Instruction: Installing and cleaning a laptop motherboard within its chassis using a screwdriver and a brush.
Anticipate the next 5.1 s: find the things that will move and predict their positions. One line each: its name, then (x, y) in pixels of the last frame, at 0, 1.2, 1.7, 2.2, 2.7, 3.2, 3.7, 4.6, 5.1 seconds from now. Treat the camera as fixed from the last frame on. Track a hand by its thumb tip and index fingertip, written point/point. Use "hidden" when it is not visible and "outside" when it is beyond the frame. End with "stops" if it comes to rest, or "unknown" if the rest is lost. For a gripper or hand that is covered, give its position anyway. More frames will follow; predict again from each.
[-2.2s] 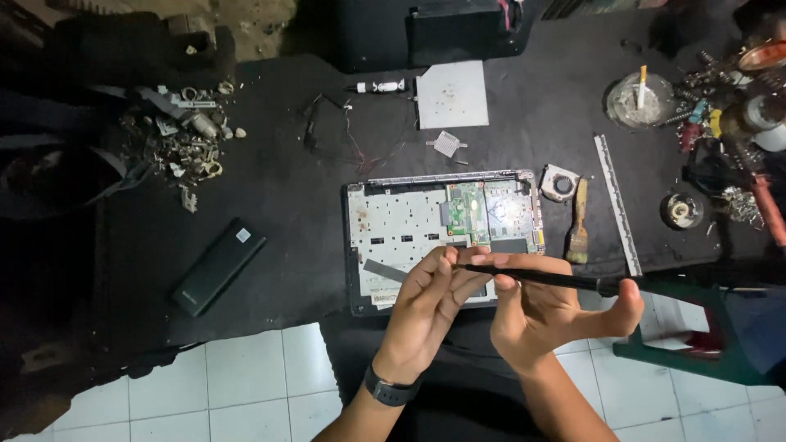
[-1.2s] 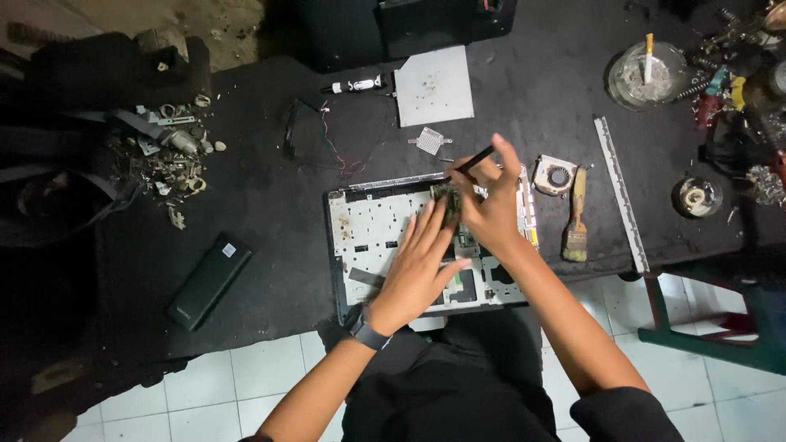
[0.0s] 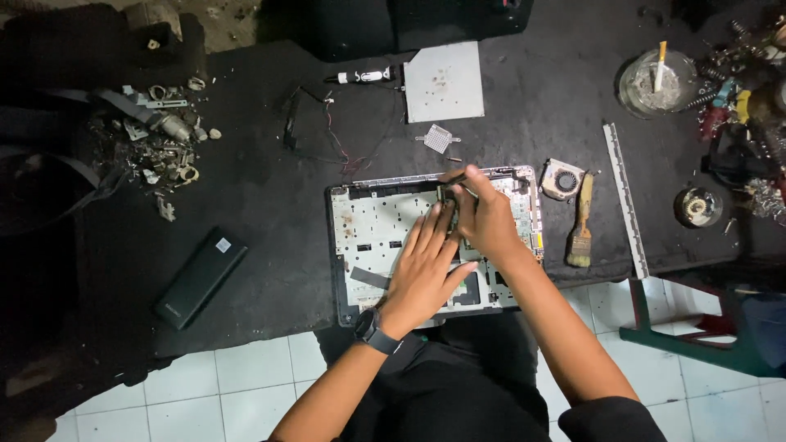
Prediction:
black precision screwdriver: (456, 178) (453, 182) (464, 173) (446, 181) (444, 183) (505, 169) (587, 269) (582, 330) (591, 339)
left hand: (477, 263)/(462, 226) (477, 265)/(465, 232) (476, 264)/(465, 230) (475, 262)/(466, 228) (475, 264)/(466, 228) (477, 265)/(470, 225) (463, 250)/(468, 224) (427, 111)/(424, 105) (445, 100)/(440, 104)
right hand: (452, 189)/(466, 163) (449, 190)/(457, 168) (447, 188)/(476, 157) (441, 189)/(446, 169) (447, 188)/(449, 165) (481, 175)/(553, 137) (568, 273)/(645, 239) (574, 341)/(628, 296) (577, 343)/(649, 318)

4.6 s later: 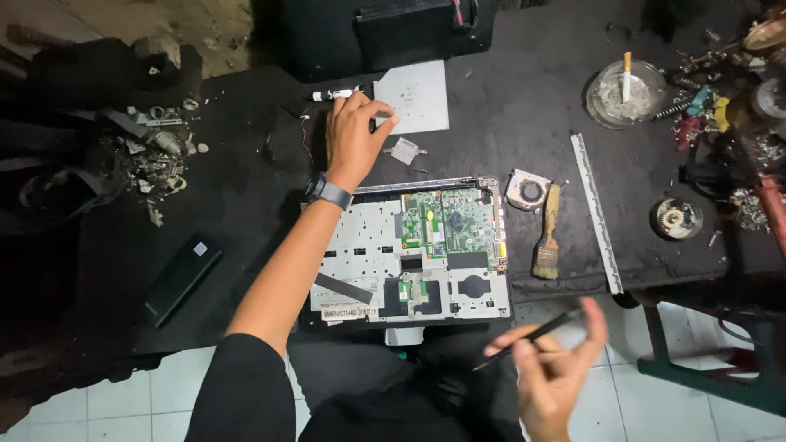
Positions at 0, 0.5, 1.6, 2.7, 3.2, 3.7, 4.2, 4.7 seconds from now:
black precision screwdriver: (534, 334) (544, 344) (454, 343) (429, 234) (397, 237) (391, 232) (392, 234) (402, 244)
left hand: (394, 120)/(391, 115) (398, 105)/(394, 109) (422, 303)/(435, 308) (411, 257)/(410, 220) stops
right hand: (523, 344)/(584, 299) (527, 347)/(604, 323) (470, 337)/(465, 320) (447, 249)/(477, 224) (436, 257)/(442, 240) (424, 252)/(432, 234) (435, 257)/(432, 234) (438, 258)/(434, 242)

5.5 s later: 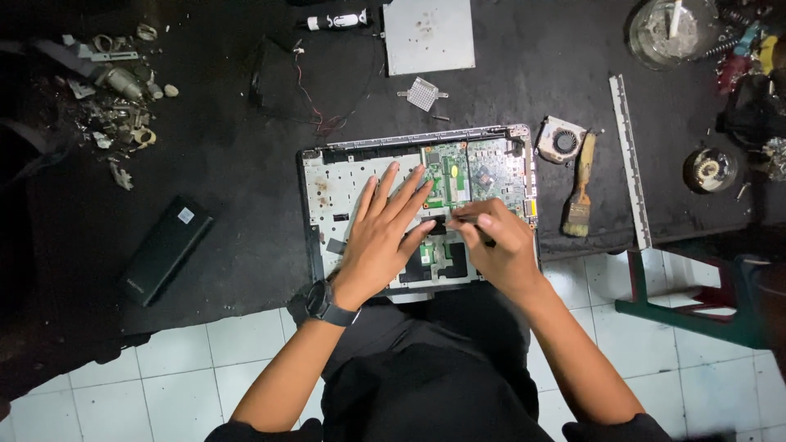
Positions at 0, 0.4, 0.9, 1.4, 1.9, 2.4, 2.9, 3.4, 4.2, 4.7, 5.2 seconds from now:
black precision screwdriver: (467, 219) (476, 218) (471, 221) (564, 187) stops
wooden-handled paintbrush: (581, 189) (581, 189) (581, 189) (581, 189) (584, 181) (605, 182) (558, 196) (512, 221) (535, 188) (537, 193) (529, 189)
right hand: (459, 221)/(475, 210) (461, 218)/(487, 207) (462, 222)/(470, 218) (559, 197)/(618, 138) (585, 187)/(612, 197) (614, 183)/(595, 196) (535, 193)/(547, 186) (503, 219)/(503, 215) (529, 188)/(528, 182) (529, 185)/(529, 187) (523, 187)/(519, 186)

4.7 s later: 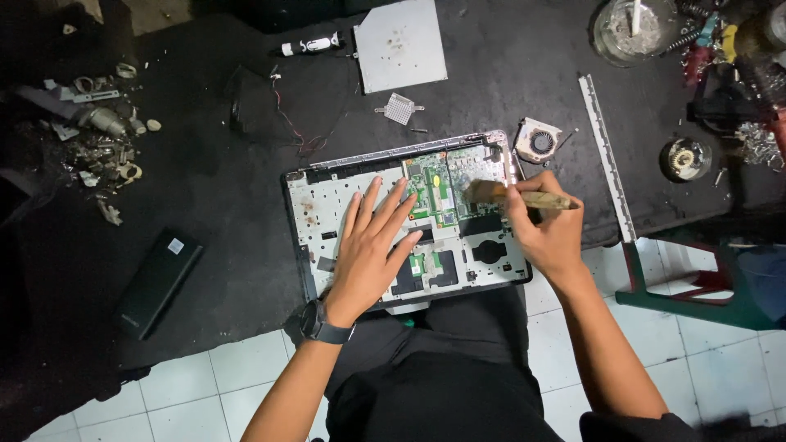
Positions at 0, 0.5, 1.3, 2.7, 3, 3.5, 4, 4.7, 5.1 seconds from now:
wooden-handled paintbrush: (516, 196) (508, 193) (517, 190) (410, 189) (411, 179) (409, 195) (443, 168) (496, 178) (534, 152)
left hand: (422, 234)/(418, 197) (421, 235)/(417, 198) (420, 236)/(417, 199) (418, 236)/(399, 188) (417, 236)/(393, 192) (416, 236)/(396, 199) (418, 236)/(400, 201) stops
right hand: (510, 188)/(510, 190) (504, 190)/(501, 190) (514, 185)/(512, 187) (423, 188)/(424, 182) (420, 181)/(423, 175) (415, 188)/(419, 197) (443, 176)/(447, 170) (493, 181)/(505, 182) (519, 161)/(519, 157)

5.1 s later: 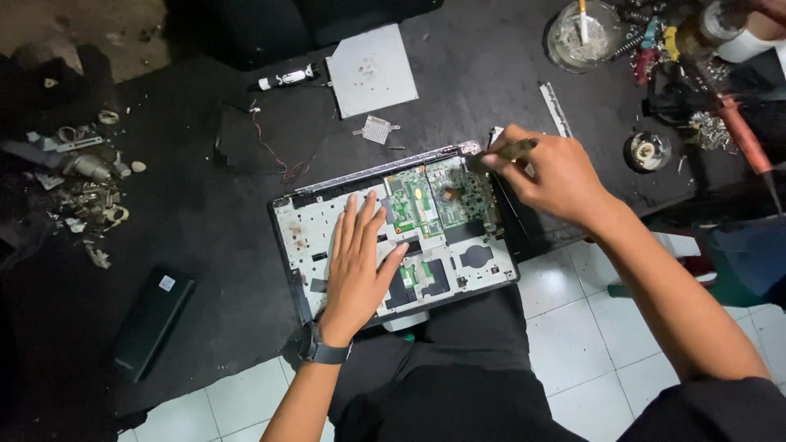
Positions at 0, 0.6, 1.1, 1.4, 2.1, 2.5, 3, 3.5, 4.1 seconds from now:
wooden-handled paintbrush: (504, 153) (526, 152) (541, 251) (491, 259) (523, 224) (519, 220) (503, 217) (504, 224) (490, 217)
right hand: (494, 165)/(494, 162) (518, 147)/(516, 149) (536, 243)/(527, 246) (493, 253)/(488, 260) (528, 220)/(519, 225) (519, 210)/(508, 220) (500, 203)/(495, 213) (500, 205)/(495, 224) (483, 194)/(481, 216)

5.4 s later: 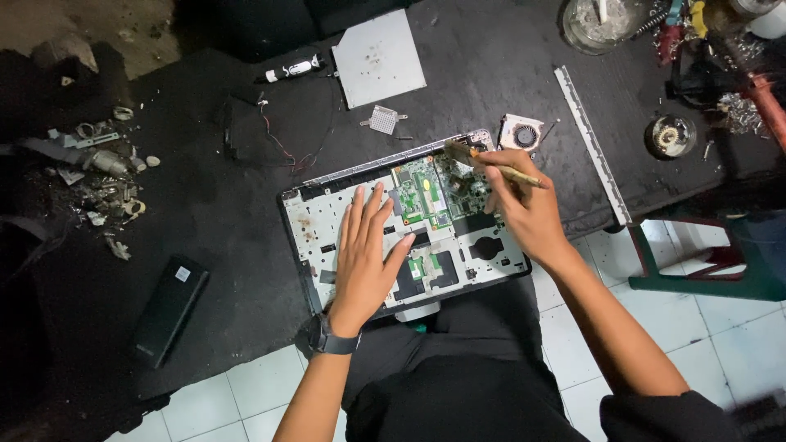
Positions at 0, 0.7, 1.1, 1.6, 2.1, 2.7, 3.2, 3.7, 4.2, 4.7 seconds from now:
wooden-handled paintbrush: (491, 165) (478, 191) (466, 192) (456, 189) (443, 185) (433, 163) (438, 162) (463, 182) (482, 165) (487, 153)
right hand: (493, 168)/(481, 158) (469, 183)/(470, 203) (461, 182)/(458, 194) (450, 180)/(451, 197) (440, 172)/(436, 191) (430, 169)/(419, 157) (438, 166)/(427, 164) (455, 176)/(459, 195) (474, 160)/(475, 171) (484, 148)/(477, 160)

